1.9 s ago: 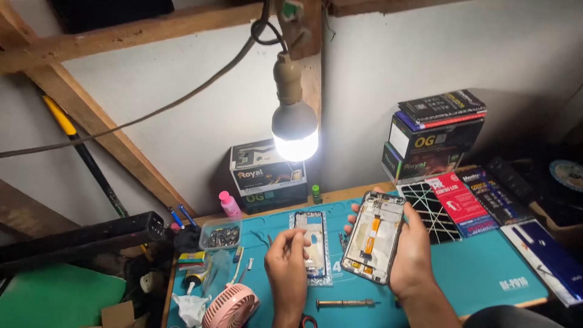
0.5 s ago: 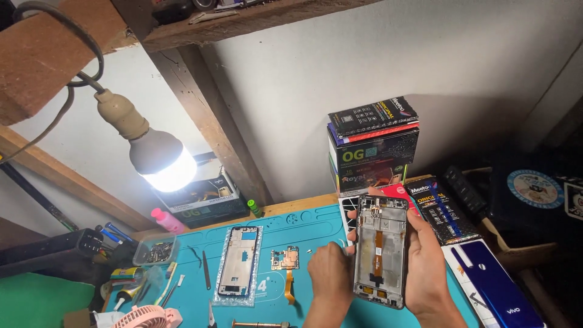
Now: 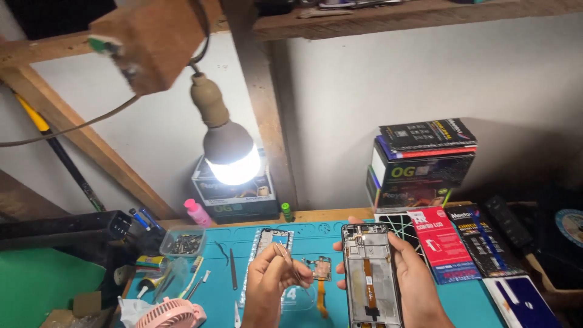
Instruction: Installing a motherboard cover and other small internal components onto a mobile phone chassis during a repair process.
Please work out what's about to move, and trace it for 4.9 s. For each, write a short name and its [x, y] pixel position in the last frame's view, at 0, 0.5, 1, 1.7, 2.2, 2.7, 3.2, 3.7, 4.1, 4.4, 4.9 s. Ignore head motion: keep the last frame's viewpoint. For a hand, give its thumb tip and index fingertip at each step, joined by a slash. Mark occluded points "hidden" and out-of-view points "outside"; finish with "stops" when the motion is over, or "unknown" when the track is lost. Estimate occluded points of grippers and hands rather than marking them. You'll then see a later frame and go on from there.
opened phone chassis with orange flex cable: [372, 276] [303, 261] [298, 261] [299, 264] [307, 268] [299, 274] [278, 254] [307, 229] [309, 209] [306, 211] [301, 211]
curved metal tweezers: [285, 260] [268, 251] [253, 243] [257, 249] [256, 249] [254, 243] [237, 236] [248, 246] [261, 252] [268, 254] [267, 255]
left hand: [286, 258]/[291, 270] [247, 236]/[251, 239] [258, 244]/[258, 244] [267, 248]/[264, 251] [265, 245]/[263, 251] [268, 243]/[276, 240] [255, 234]/[250, 239] [272, 246]/[264, 247] [269, 249]/[271, 247] [277, 253]/[272, 257] [277, 253]/[271, 259]
right hand: [388, 231]/[350, 222] [309, 222]/[285, 217] [308, 221]/[284, 215] [285, 242]/[285, 221] [293, 242]/[294, 240] [290, 224]/[269, 246] [270, 263]/[287, 212] [313, 226]/[320, 203] [336, 207]/[313, 180] [329, 213]/[312, 183] [322, 213]/[307, 185]

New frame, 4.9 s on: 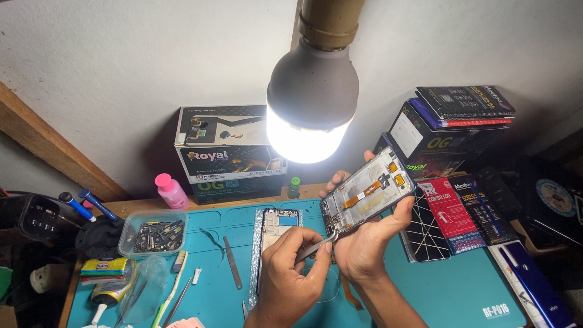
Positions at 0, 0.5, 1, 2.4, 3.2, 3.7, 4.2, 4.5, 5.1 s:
opened phone chassis with orange flex cable: [367, 192] [365, 190] [365, 191] [366, 193] [376, 191] [373, 199] [422, 228] [453, 242] [501, 248]
curved metal tweezers: [313, 248] [317, 248] [320, 250] [323, 252] [321, 250] [312, 247] [251, 300] stops
left hand: [327, 245]/[321, 253] [327, 246]/[323, 250] [327, 246]/[325, 247] [331, 250]/[327, 250] [332, 251]/[327, 256] [316, 246]/[320, 247] [253, 301]/[247, 290] [235, 277]/[228, 275] outside
right hand: [414, 197]/[367, 157] [413, 184]/[359, 154] [414, 183]/[356, 155] [418, 179]/[356, 157] [434, 190]/[372, 155] [423, 186]/[370, 164] [464, 211]/[410, 186] [489, 231]/[441, 206] [537, 235]/[487, 210]

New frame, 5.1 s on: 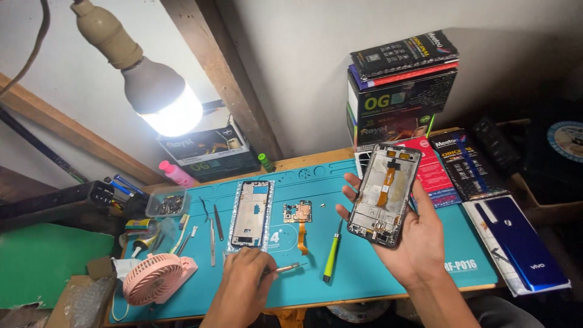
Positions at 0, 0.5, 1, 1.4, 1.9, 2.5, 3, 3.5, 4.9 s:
opened phone chassis with orange flex cable: [384, 194] [383, 191] [388, 189] [389, 189] [390, 188] [387, 190] [383, 190] [388, 186] [402, 179]
copper-colored precision screwdriver: [283, 269] [343, 254] [356, 249] [356, 250] [359, 251] [357, 251] [348, 243] [361, 239] [368, 256]
left hand: [276, 275]/[275, 273] [343, 257]/[345, 252] [354, 253]/[358, 248] [356, 252]/[360, 247] [360, 254]/[362, 250] [354, 260]/[355, 250] [345, 249]/[351, 245] [381, 235]/[375, 224] [371, 254]/[374, 250]
right hand: [414, 179]/[376, 161] [410, 178]/[372, 162] [415, 177]/[375, 161] [416, 177]/[375, 160] [418, 178]/[376, 159] [414, 180]/[373, 161] [411, 177]/[369, 159] [415, 181]/[374, 161] [433, 174]/[388, 148]

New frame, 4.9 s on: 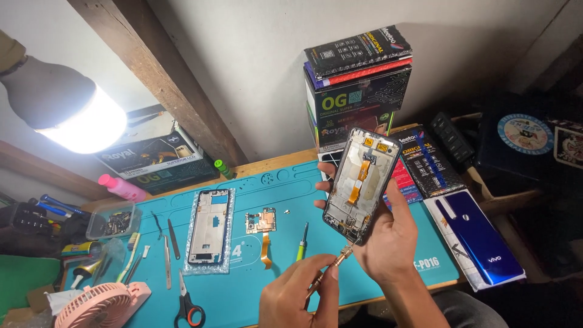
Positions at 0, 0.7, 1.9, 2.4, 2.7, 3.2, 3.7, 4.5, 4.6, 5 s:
opened phone chassis with orange flex cable: [361, 185] [360, 187] [357, 190] [359, 190] [353, 193] [344, 196] [335, 198] [343, 193] stops
copper-colored precision screwdriver: [330, 269] [330, 268] [332, 267] [337, 264] [343, 259] [336, 260] [328, 264] [337, 256] [330, 262] [329, 262]
left hand: [332, 267]/[336, 261] [337, 264]/[339, 257] [337, 270]/[341, 259] [339, 269]/[345, 257] [338, 271]/[344, 259] [341, 268]/[336, 265] [342, 272]/[330, 256] [338, 260]/[325, 278] [338, 270]/[330, 258] [345, 267]/[330, 256]
right hand: [391, 179]/[346, 152] [392, 181]/[344, 155] [383, 183]/[340, 160] [386, 182]/[340, 160] [379, 184]/[334, 163] [368, 186]/[324, 169] [360, 190]/[315, 177] [367, 185]/[325, 168] stops

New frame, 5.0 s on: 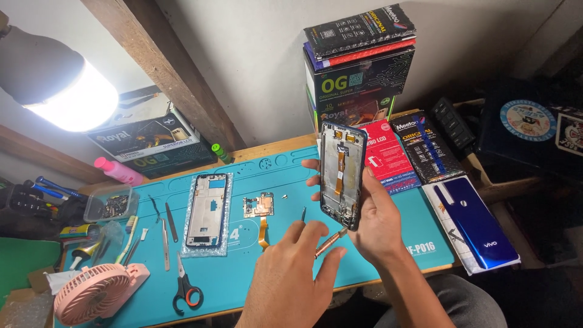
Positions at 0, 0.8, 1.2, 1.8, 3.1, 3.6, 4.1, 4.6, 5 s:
opened phone chassis with orange flex cable: [343, 175] [355, 169] [352, 171] [340, 178] [346, 175] stops
copper-colored precision screwdriver: [327, 244] [326, 249] [239, 258] [218, 255] hidden [227, 247] [236, 246] [236, 242] [169, 251]
left hand: [343, 249]/[328, 239] [335, 253]/[332, 250] [248, 262]/[252, 227] [226, 250]/[225, 258] [230, 242]/[237, 248] [231, 251]/[231, 244] [234, 251]/[236, 249] [235, 245]/[240, 238] [178, 248]/[180, 226]
right hand: [365, 166]/[325, 150] [381, 159]/[340, 140] [377, 159]/[343, 138] [360, 166]/[329, 146] [369, 163]/[336, 142] stops

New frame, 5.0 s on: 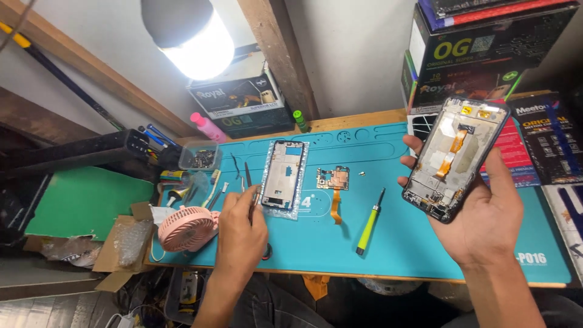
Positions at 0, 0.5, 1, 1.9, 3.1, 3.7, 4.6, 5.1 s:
opened phone chassis with orange flex cable: [455, 159] [424, 176] [420, 188] [384, 212] [387, 213] [389, 208] [381, 201] [387, 191]
copper-colored precision screwdriver: [252, 206] [244, 189] [240, 217] stops
left hand: [256, 205]/[258, 185] [246, 204]/[242, 196] [343, 193]/[366, 185] [343, 177]/[345, 169] [356, 180]/[358, 176] [360, 182]/[355, 168] [374, 174]/[360, 170] [384, 170]/[371, 169]
right hand: [493, 148]/[444, 120] [463, 161]/[418, 131] [522, 169]/[421, 145] [405, 179]/[359, 190] [402, 182]/[364, 190] [412, 176]/[370, 180] [413, 186]/[371, 174] [414, 191]/[384, 171]

